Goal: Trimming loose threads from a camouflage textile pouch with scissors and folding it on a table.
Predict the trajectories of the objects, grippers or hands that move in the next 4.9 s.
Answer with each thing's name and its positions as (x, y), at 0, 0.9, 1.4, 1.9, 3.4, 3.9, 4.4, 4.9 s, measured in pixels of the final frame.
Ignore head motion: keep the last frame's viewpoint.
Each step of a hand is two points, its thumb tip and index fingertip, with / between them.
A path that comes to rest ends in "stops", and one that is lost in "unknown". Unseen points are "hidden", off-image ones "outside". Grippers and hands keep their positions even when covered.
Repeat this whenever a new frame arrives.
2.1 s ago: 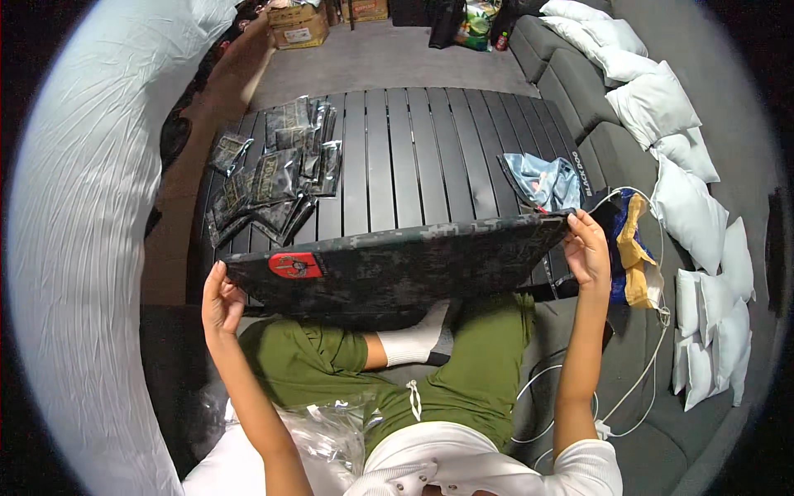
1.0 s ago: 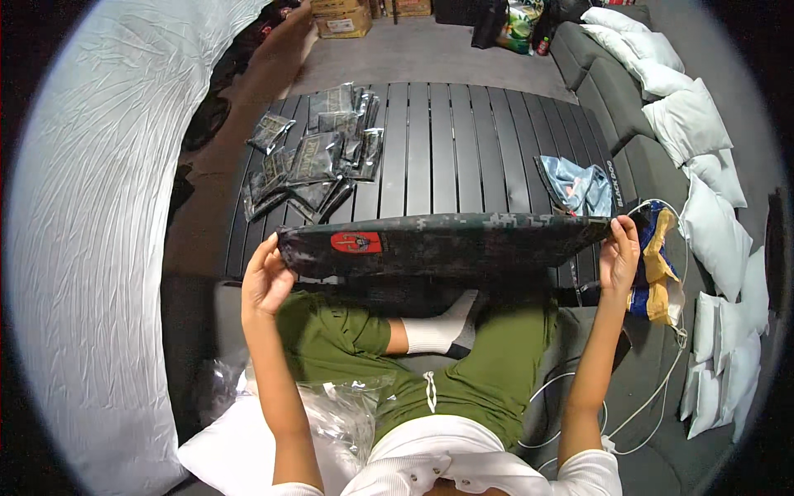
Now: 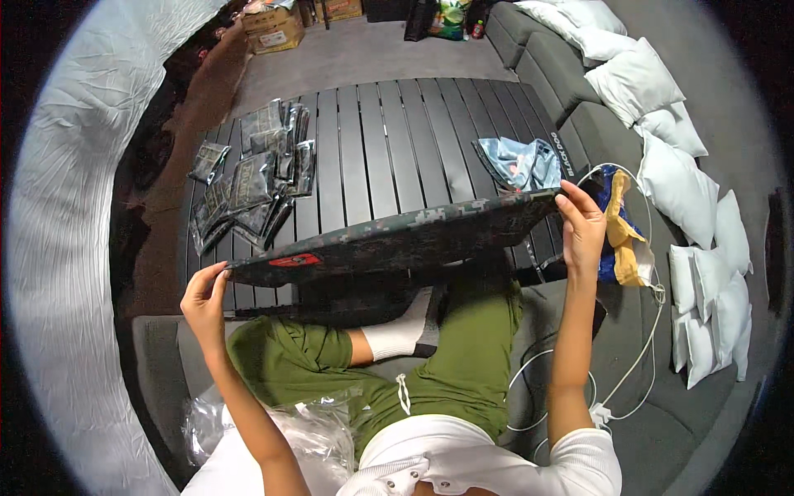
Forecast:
camouflage fabric pouch with red emblem: (397, 243) (383, 231) (386, 224) (391, 234) (386, 226) (390, 228) stops
left hand: (222, 274)/(221, 266) (231, 226)/(232, 233) (272, 283)/(269, 281) (280, 262)/(281, 266) (281, 227)/(282, 230) (287, 233)/(278, 234) (326, 273)/(299, 231) (290, 244)/(274, 236)
right hand: (563, 198)/(566, 183) (536, 172)/(533, 170) (534, 235)/(528, 231) (510, 215)/(507, 207) (490, 178)/(491, 173) (497, 180)/(497, 175) (476, 215)/(487, 183) (491, 187)/(498, 189)

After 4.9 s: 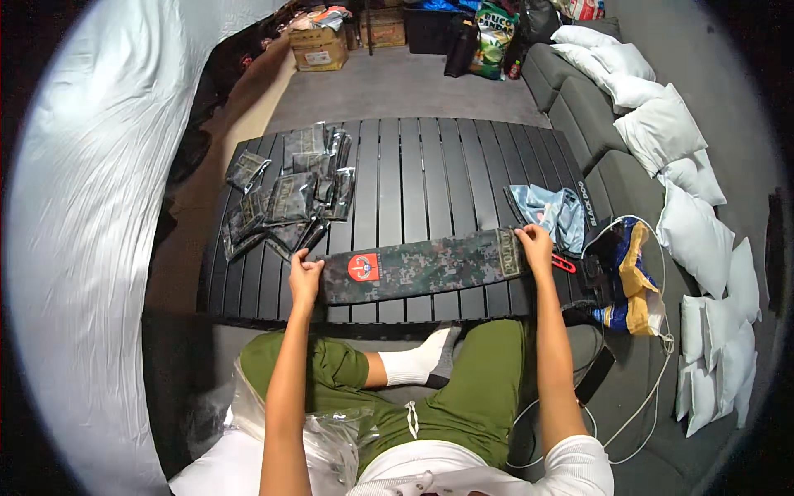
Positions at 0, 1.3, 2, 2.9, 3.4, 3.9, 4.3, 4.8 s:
camouflage fabric pouch with red emblem: (422, 267) (433, 283) (429, 301) (413, 273) (406, 219) (394, 239) (392, 237) (403, 260)
left hand: (321, 263)/(307, 253) (291, 285)/(292, 293) (257, 277)/(259, 284) (257, 247)/(257, 253) (263, 201)/(261, 196) (290, 275)/(289, 264) (287, 275)/(287, 267) (220, 260)/(217, 249)
right hand: (519, 231)/(526, 234) (570, 260)/(573, 255) (586, 252)/(593, 246) (577, 232)/(585, 229) (559, 194)/(560, 176) (505, 279)/(506, 268) (488, 234)/(497, 225) (577, 222)/(580, 214)

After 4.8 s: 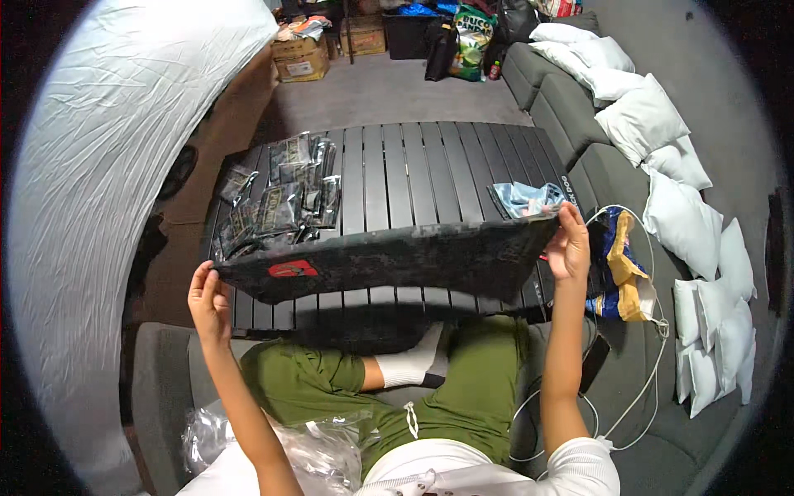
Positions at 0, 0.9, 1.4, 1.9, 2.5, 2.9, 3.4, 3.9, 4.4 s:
camouflage fabric pouch with red emblem: (391, 262) (380, 312) (381, 318) (370, 319) (381, 306) (386, 249) (411, 256) (418, 264) (418, 256)
left hand: (211, 272)/(208, 261) (199, 292)/(196, 277) (201, 297)/(201, 285) (199, 302)/(198, 292) (227, 291)/(227, 279) (255, 227)/(257, 220) (301, 301)/(302, 300) (307, 281)/(310, 278) (313, 248)/(312, 247)
right hand: (560, 214)/(563, 206) (544, 285)/(541, 275) (553, 271)/(552, 257) (540, 275)/(539, 264) (538, 247)/(534, 246) (518, 203)/(513, 199) (536, 277)/(531, 272) (542, 268)/(541, 257) (520, 230)/(515, 226)

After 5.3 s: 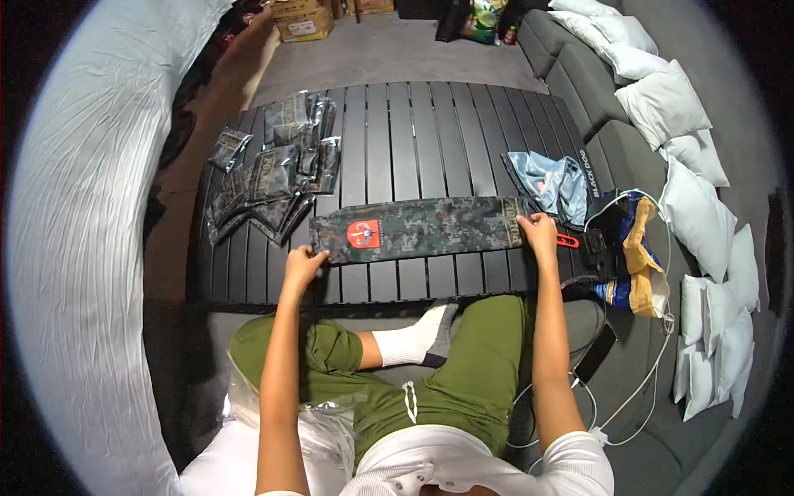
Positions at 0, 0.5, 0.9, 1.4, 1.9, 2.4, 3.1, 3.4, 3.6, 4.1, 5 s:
camouflage fabric pouch with red emblem: (418, 229) (429, 239) (435, 257) (440, 257) (436, 249) (441, 250) (445, 248) (450, 248) (446, 248) (419, 255) (421, 254)
left hand: (323, 250)/(307, 256) (326, 255)/(317, 242) (327, 265)/(322, 253) (341, 261)/(345, 245) (321, 241)/(319, 228) (347, 274)/(337, 271) (327, 276)/(330, 261) (344, 240)/(341, 244) (352, 235)/(340, 234) (309, 241)/(294, 228) (310, 243)/(309, 237)
right hand: (519, 217)/(532, 222) (533, 226)/(535, 215) (541, 239)/(545, 217) (542, 239)/(546, 219) (538, 241)/(541, 221) (546, 239)/(550, 220) (546, 240)/(548, 223) (547, 239)/(551, 223) (539, 231)/(543, 222) (533, 239)/(538, 223) (531, 228)/(534, 225)

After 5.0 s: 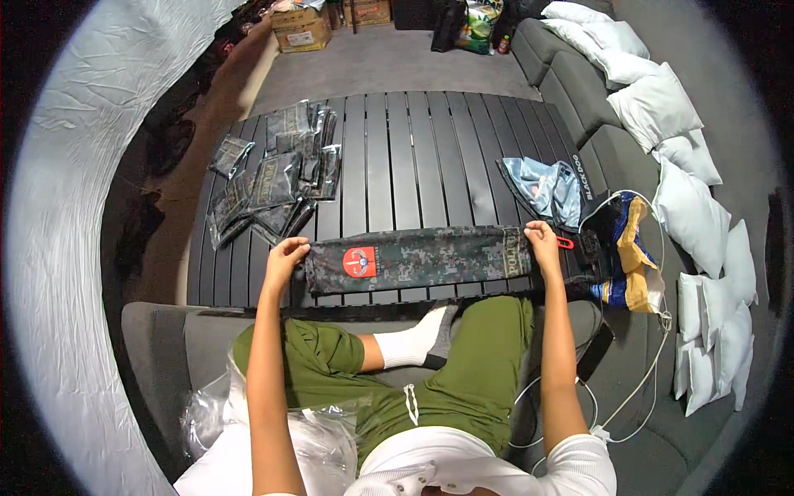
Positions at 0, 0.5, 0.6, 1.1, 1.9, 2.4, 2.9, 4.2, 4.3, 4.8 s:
camouflage fabric pouch with red emblem: (417, 258) (413, 257) (414, 256) (421, 254) (422, 254) (419, 255) (417, 252) (419, 248) (454, 243) (435, 230)
left hand: (307, 248)/(306, 243) (308, 244)/(308, 237) (307, 245)/(307, 239) (359, 252)/(363, 234) (313, 244)/(308, 240) (309, 240)/(305, 238) (305, 234)/(301, 228) (479, 220)/(474, 230) (477, 211)/(478, 218) (344, 211)/(359, 214)
right hand: (524, 230)/(526, 227) (523, 234)/(522, 231) (524, 232)/(523, 230) (494, 231)/(496, 222) (525, 225)/(527, 220) (524, 225)/(528, 224) (520, 221)/(526, 215) (470, 267)/(466, 262) (479, 291)/(456, 285) (541, 243)/(524, 226)

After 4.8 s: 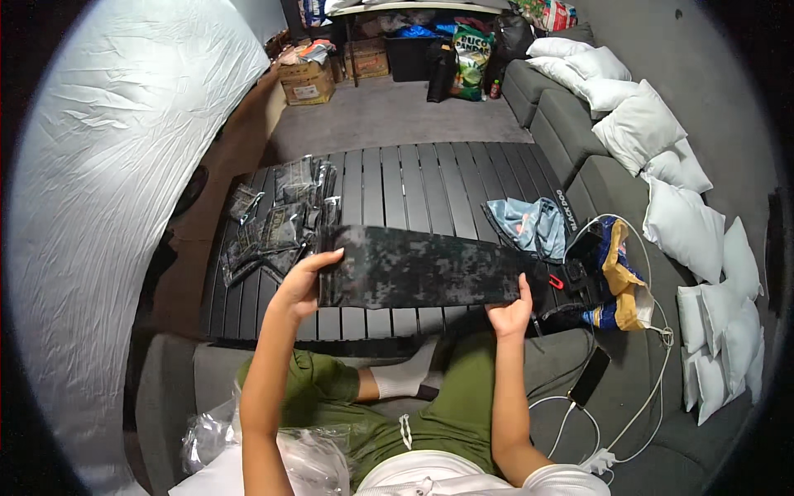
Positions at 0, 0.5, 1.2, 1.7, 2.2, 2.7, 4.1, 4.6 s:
camouflage fabric pouch with red emblem: (422, 268) (411, 294) (406, 293) (410, 297) (406, 298) (407, 295) (397, 294) (383, 296)
left hand: (340, 251)/(354, 254) (317, 291)/(314, 296) (315, 288)/(311, 286) (313, 290)/(307, 283) (313, 294)/(307, 287) (333, 293)/(322, 276) (456, 266)/(461, 280) (355, 282)/(363, 287)
right hand: (526, 276)/(510, 262) (522, 287)/(521, 281) (509, 265)/(512, 261) (512, 259)/(517, 248) (510, 261)/(513, 247) (495, 263)/(501, 248) (452, 300)/(453, 288) (422, 371)/(418, 368)

